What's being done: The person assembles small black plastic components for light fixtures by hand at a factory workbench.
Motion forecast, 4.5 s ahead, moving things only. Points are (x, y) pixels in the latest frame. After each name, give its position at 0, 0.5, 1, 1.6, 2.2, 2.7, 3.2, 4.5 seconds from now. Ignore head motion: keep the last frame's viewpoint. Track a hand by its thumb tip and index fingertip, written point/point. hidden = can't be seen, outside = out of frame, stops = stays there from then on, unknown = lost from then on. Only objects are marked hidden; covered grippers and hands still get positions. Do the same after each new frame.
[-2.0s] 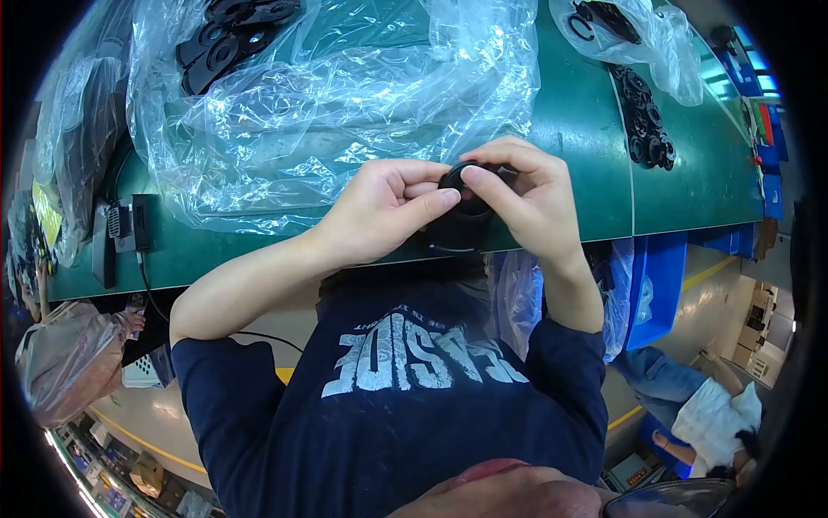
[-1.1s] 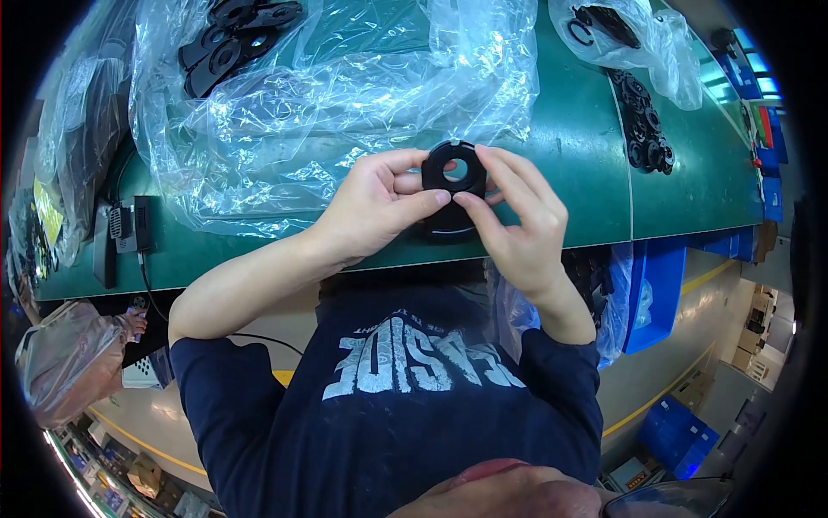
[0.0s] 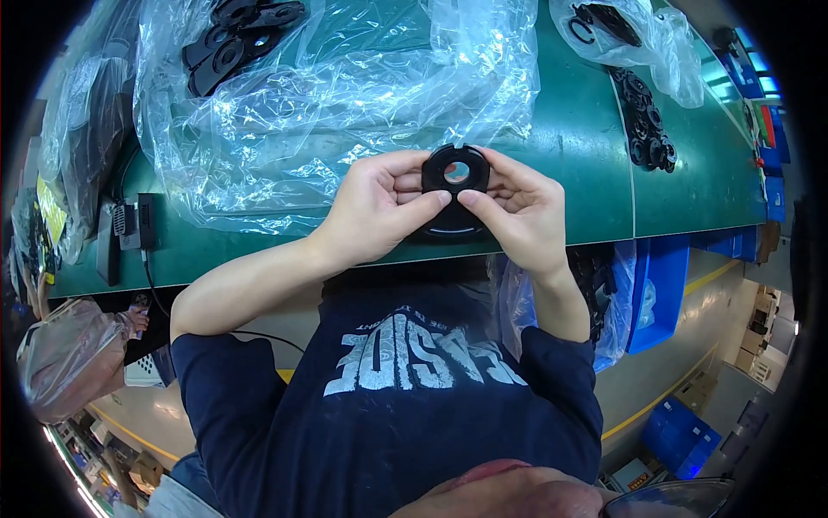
black plastic plate with round hole: (455, 190) (449, 183) (452, 187) (449, 192) (460, 211) (454, 224) (454, 231) (475, 224)
left hand: (445, 195)/(453, 161) (444, 186)/(450, 158) (446, 194)/(450, 163) (445, 202)/(448, 173) (452, 202)/(470, 155) (446, 183)/(457, 172) (439, 189)/(450, 181) (454, 207)/(470, 185)
right hand: (466, 198)/(471, 147) (471, 185)/(480, 147) (469, 196)/(478, 174) (466, 195)/(486, 140) (488, 188)/(492, 178) (468, 196)/(466, 180) (460, 196)/(455, 189) (477, 181)/(471, 177)

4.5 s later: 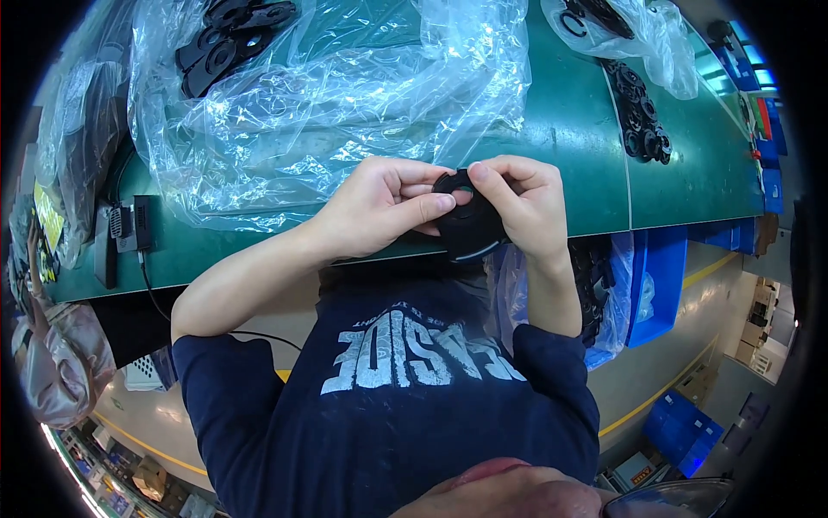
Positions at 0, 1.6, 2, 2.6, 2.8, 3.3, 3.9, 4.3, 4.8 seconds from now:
black plastic plate with round hole: (468, 218) (460, 213) (454, 226) (492, 272) (560, 283) (551, 304) hidden hidden hidden
black plastic plate with round hole: hidden hidden hidden hidden hidden hidden (256, 18) (279, 0) (380, 60)
left hand: (447, 201)/(463, 179) (443, 176)/(456, 162) (438, 187)/(449, 183) (424, 202)/(444, 174) (411, 186)/(430, 165) (405, 182)/(422, 164) (347, 32)/(365, 5) (291, 16)/outside (386, 19)/(402, 27)
right hand: (469, 174)/(463, 171) (466, 203)/(466, 162) (470, 185)/(460, 179) (521, 261)/(517, 243) (570, 281)/(569, 274) (553, 303)/(564, 307) (554, 261)/(564, 254) (536, 261)/(543, 251) (568, 261)/(570, 244)

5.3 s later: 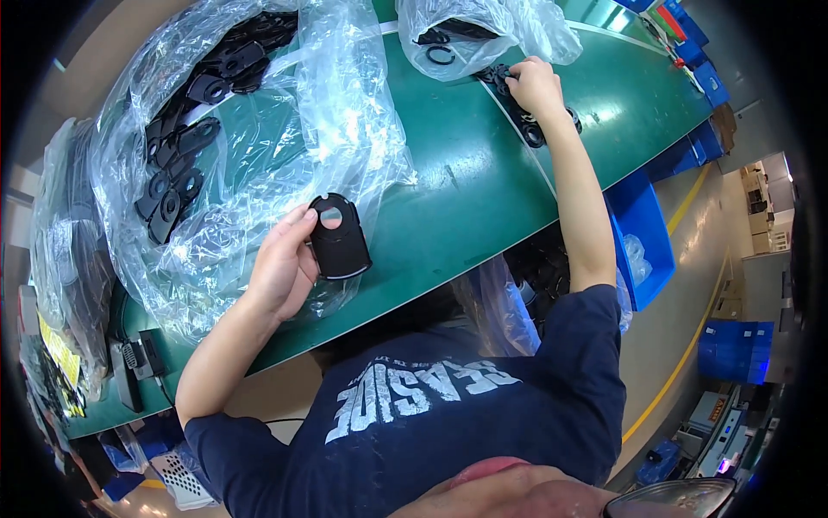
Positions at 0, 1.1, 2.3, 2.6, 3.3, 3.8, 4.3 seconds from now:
black plastic plate with round hole: (338, 237) (349, 242) (356, 245) stops
black plastic notched disc: (514, 78) (378, 215) (357, 226) (356, 229) (353, 226) (354, 225) (359, 221)
black plastic C-shaped ring: (440, 54) (440, 54) (439, 55) (446, 50) (453, 178) (444, 178) (401, 208)
left hand: (314, 210)/(334, 204) (333, 214)/(356, 213) (350, 231)/(363, 222) (347, 232)/(361, 223) (342, 229)/(358, 222) (340, 229)/(358, 223) (346, 226)/(364, 214)
right hand: (510, 74)/(513, 66) (395, 219)/(386, 212) (434, 55)/(439, 51) (437, 51)/(443, 50) (463, 187)/(475, 154) (441, 192)/(445, 148) (400, 231)/(398, 170)

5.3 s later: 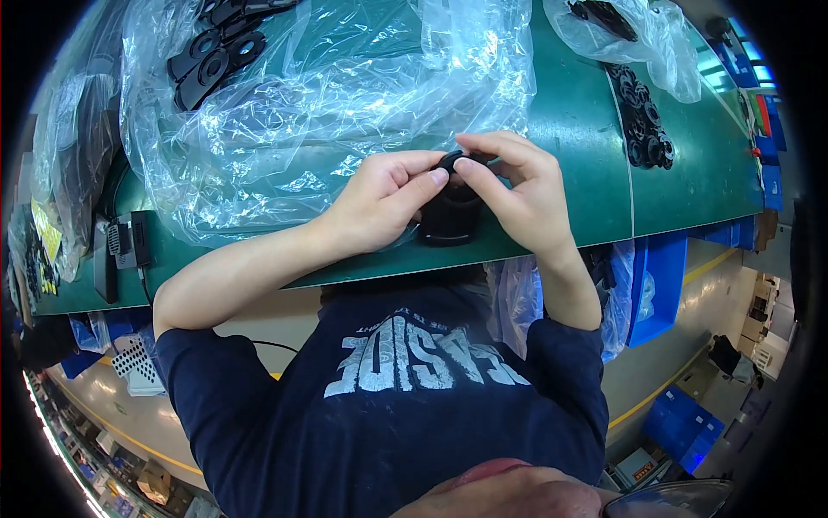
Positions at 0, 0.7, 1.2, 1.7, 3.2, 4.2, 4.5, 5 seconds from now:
black plastic C-shaped ring: (463, 175) (469, 191) (460, 169) (463, 176) (466, 184) (459, 182) stops
left hand: (445, 174)/(464, 172) (451, 179)/(465, 181) (451, 189)/(462, 168) (447, 199)/(459, 175) (447, 208)/(458, 174) (445, 207)/(452, 184) stops
right hand: (468, 167)/(465, 137) (460, 173)/(455, 161) (468, 193)/(481, 147) (471, 201)/(481, 188) (473, 211)/(479, 200) (467, 205)/(483, 162) (465, 205)/(475, 163) (464, 200)/(467, 168)

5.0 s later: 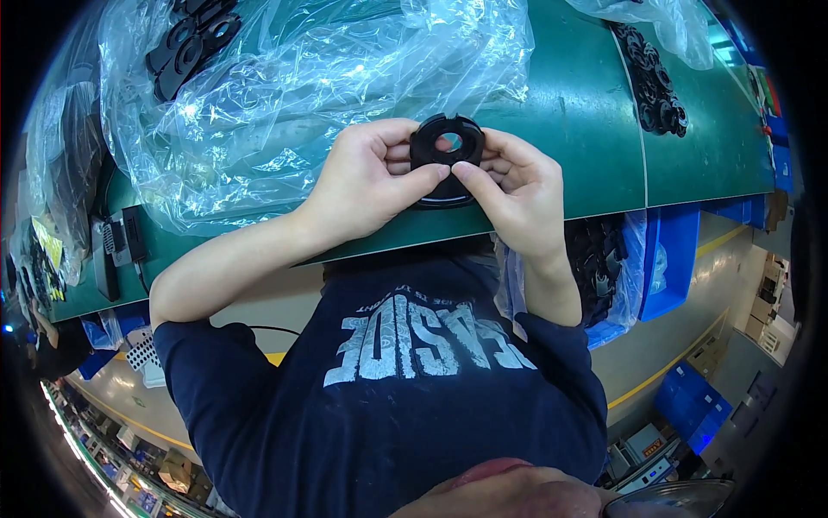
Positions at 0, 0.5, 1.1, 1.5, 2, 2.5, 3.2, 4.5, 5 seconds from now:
black plastic plate with round hole: (445, 163) (447, 163) (455, 166) (447, 190) (434, 200) (461, 177) (460, 185) (466, 215) (462, 211)
black plastic notched disc: (448, 141) (448, 138) (455, 141) (449, 164) (434, 173) (456, 157) (458, 168) (459, 188) (453, 186)
black plastic C-shaped ring: (448, 142) (448, 139) (455, 141) (449, 164) (434, 173) (456, 157) (458, 168) (459, 188) (453, 186)
left hand: (442, 169)/(445, 149) (433, 163)/(448, 146) (439, 161)/(454, 109) (440, 157)/(457, 143) (437, 159)/(443, 151) (443, 172)/(461, 127) (448, 181)/(467, 139) (445, 169)/(459, 160) (447, 163)/(457, 159)
right hand: (459, 167)/(461, 132) (464, 163)/(465, 124) (485, 145)/(492, 125) (466, 170)/(473, 153) (458, 167)/(457, 157) (490, 153)/(496, 135) (482, 168)/(486, 146) (475, 179)/(472, 169) (470, 169)/(464, 166)

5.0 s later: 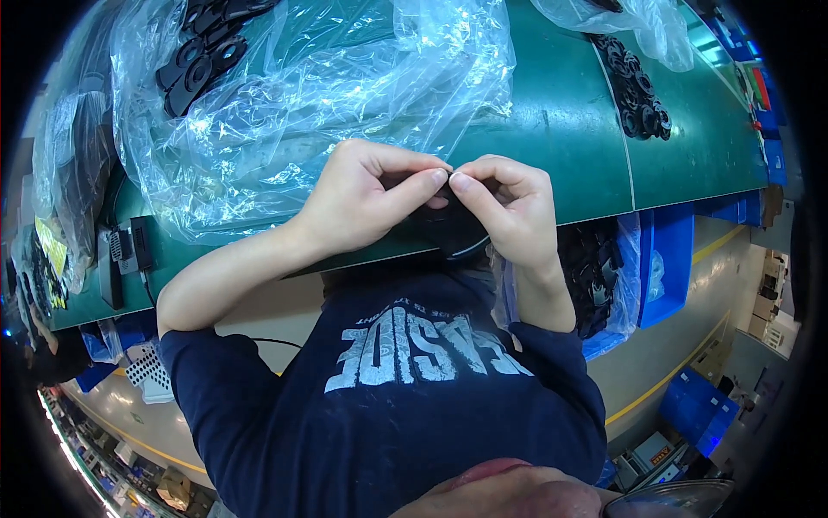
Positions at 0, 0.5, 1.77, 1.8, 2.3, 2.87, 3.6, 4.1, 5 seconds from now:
black plastic plate with round hole: (453, 220) (456, 231) (453, 171) (455, 173) (459, 178) (464, 199) (573, 295) hidden hidden
black plastic notched disc: (444, 197) (444, 206) (452, 148) (452, 149) (455, 153) (456, 177) (576, 289) hidden hidden
black plastic C-shaped ring: (444, 197) (444, 206) (452, 148) (452, 149) (455, 153) (456, 177) (576, 289) hidden hidden
left hand: (437, 175)/(447, 172) (435, 182)/(447, 181) (440, 179)/(453, 155) (441, 179)/(453, 154) (441, 181)/(451, 149) (433, 163)/(448, 164) (422, 217)/(446, 196) (434, 222)/(456, 203) (227, 60)/(233, 35)
right hand: (459, 181)/(454, 178) (454, 182)/(447, 180) (466, 159)/(471, 113) (466, 161)/(471, 114) (455, 174)/(458, 135) (478, 193)/(468, 165) (579, 297)/(579, 296) (564, 298)/(577, 301) (542, 242)/(544, 234)

